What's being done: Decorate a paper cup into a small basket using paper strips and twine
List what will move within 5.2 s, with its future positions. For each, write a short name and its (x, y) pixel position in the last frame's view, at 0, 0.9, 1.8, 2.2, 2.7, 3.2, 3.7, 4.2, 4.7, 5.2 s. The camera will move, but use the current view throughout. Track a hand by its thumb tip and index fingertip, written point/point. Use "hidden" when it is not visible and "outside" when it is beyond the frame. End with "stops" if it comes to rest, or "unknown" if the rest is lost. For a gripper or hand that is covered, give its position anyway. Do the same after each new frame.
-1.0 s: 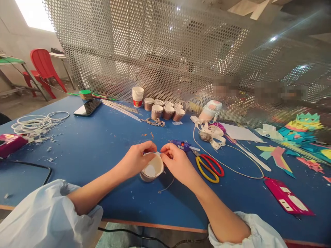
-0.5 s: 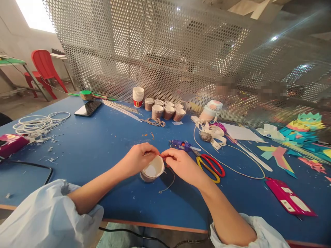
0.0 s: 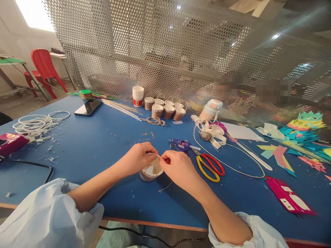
twine-wrapped paper cup with white trim: (152, 169) (150, 170) (149, 169) (144, 165) (145, 163) (144, 158) (146, 157) stops
left hand: (155, 155)/(157, 158) (153, 153)/(155, 159) (149, 156)/(153, 152) (150, 152)/(152, 153) (150, 152)/(149, 153) (140, 145)/(146, 149) (140, 164)/(144, 164) (137, 164)/(144, 166) (141, 162)/(141, 165) (142, 161)/(144, 164)
right hand: (164, 159)/(165, 166) (158, 156)/(157, 161) (165, 148)/(166, 158) (162, 159)/(159, 164) (156, 167)/(155, 164) (156, 162)/(155, 155) (151, 161)/(149, 164) (151, 163)/(147, 165) (151, 162)/(146, 162) (145, 161)/(145, 162)

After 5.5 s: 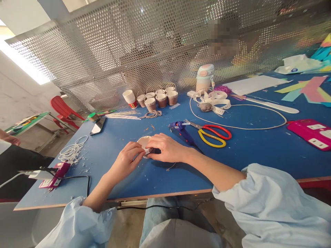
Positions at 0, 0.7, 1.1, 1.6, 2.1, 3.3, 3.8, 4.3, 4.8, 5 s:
twine-wrapped paper cup with white trim: (146, 147) (146, 146) (146, 146) (146, 144) (148, 144) (145, 129) (146, 133) (155, 139) stops
blue hot glue gun: (179, 127) (179, 127) (179, 127) (179, 127) (179, 127) (167, 131) (164, 139) (167, 133) (167, 136) (166, 136)
left hand: (144, 152)/(146, 155) (144, 150)/(146, 155) (146, 152)/(146, 156) (150, 148)/(149, 151) (143, 150)/(149, 149) (143, 132)/(144, 133) (144, 138)/(145, 139) (153, 141)/(154, 142) (158, 145)/(159, 146) (156, 145)/(159, 146)
right hand: (147, 155)/(147, 152) (148, 151)/(149, 153) (148, 152)/(147, 153) (150, 145)/(147, 147) (152, 146)/(145, 144) (164, 138)/(167, 141) (161, 144)/(167, 147) (162, 140)/(164, 137) (162, 144)/(163, 140) (162, 145)/(163, 141)

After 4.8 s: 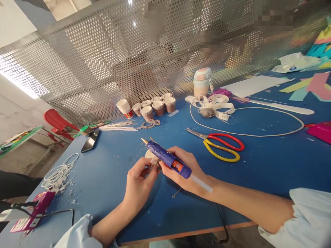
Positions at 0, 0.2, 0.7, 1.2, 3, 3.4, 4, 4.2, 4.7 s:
twine-wrapped paper cup with white trim: (153, 159) (151, 159) (146, 153) (146, 153) (144, 156) (149, 161) (156, 169) stops
blue hot glue gun: (168, 158) (168, 160) (170, 163) (174, 139) stops
left hand: (157, 166)/(159, 166) (155, 166)/(159, 166) (148, 161)/(151, 162) (145, 159)/(147, 159) (142, 161)/(144, 161) (142, 167)/(148, 167) (148, 167)/(155, 171) (150, 169)/(156, 172) (152, 168)/(156, 173)
right hand: (163, 165)/(164, 160) (162, 166)/(163, 162) (162, 170)/(165, 168) (172, 143)/(174, 142) unknown

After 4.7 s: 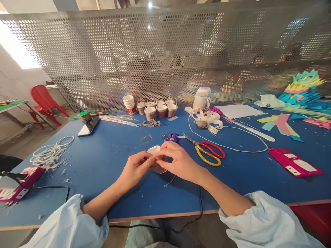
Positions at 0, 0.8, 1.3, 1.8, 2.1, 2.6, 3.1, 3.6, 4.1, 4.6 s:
scissors with red and yellow handles: (204, 149) (204, 149) (204, 149) (204, 149) (204, 149) (204, 149) (201, 148) (203, 149) (197, 170) (173, 170)
left hand: (155, 158)/(156, 163) (153, 160)/(154, 162) (148, 157)/(154, 160) (154, 158)/(154, 162) (153, 158)/(154, 162) (154, 164)/(156, 162) (153, 165)/(156, 163) (149, 152)/(151, 152) (148, 149)/(148, 151) (146, 151)/(146, 151)
right hand: (157, 159)/(155, 160) (211, 155)/(209, 153) (209, 154)/(207, 152) (209, 154)/(207, 152) (208, 154)/(206, 154) (186, 164)/(181, 165) (203, 148)/(200, 146) (207, 154)/(205, 148) (191, 176)/(192, 153) (173, 172)/(170, 155)

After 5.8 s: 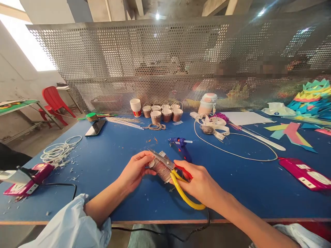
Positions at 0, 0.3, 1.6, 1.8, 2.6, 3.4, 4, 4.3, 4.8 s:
twine-wrapped paper cup with white trim: (163, 168) (163, 163) (163, 159) (163, 161) (162, 159) (159, 156) (154, 156) (150, 158) (150, 159)
scissors with red and yellow handles: (179, 175) (198, 175) (184, 172) (183, 170) (186, 169) (221, 158) (184, 178) (181, 175) (180, 174)
left hand: (155, 155)/(154, 158) (153, 158)/(157, 153) (156, 158)/(153, 153) (157, 159)/(152, 154) (156, 157)/(149, 154) (157, 164)/(154, 156) (156, 163)/(145, 155) (158, 165)/(143, 147) (157, 165)/(144, 143)
right hand: (172, 178)/(171, 163) (191, 172)/(190, 161) (183, 173)/(180, 159) (182, 171)/(179, 159) (184, 171)/(184, 157) (219, 159)/(222, 150) (182, 177)/(181, 165) (178, 175)/(178, 162) (178, 175)/(176, 163)

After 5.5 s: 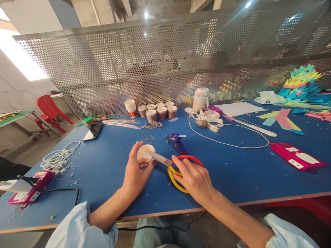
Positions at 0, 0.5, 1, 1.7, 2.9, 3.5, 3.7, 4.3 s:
twine-wrapped paper cup with white trim: (146, 156) (148, 155) (148, 154) (143, 148) (146, 150) (142, 148) (143, 147) (154, 145)
blue hot glue gun: (175, 139) (175, 139) (175, 139) (175, 139) (175, 139) (174, 140) (174, 138) (175, 151)
scissors with red and yellow handles: (176, 167) (173, 166) (173, 168) (208, 146) (210, 147) stops
left hand: (153, 161)/(140, 142) (152, 162)/(143, 143) (152, 162)/(143, 145) (144, 156)/(140, 141) (146, 155)/(145, 145) (140, 154)/(141, 144) (139, 152)/(141, 150) (150, 142)/(149, 144)
right hand: (176, 167)/(172, 157) (172, 169)/(170, 154) (172, 169)/(169, 157) (206, 147)/(205, 145) (279, 204)/(273, 183) (171, 147)/(173, 148) (175, 147)/(172, 146) (174, 156)/(179, 159)

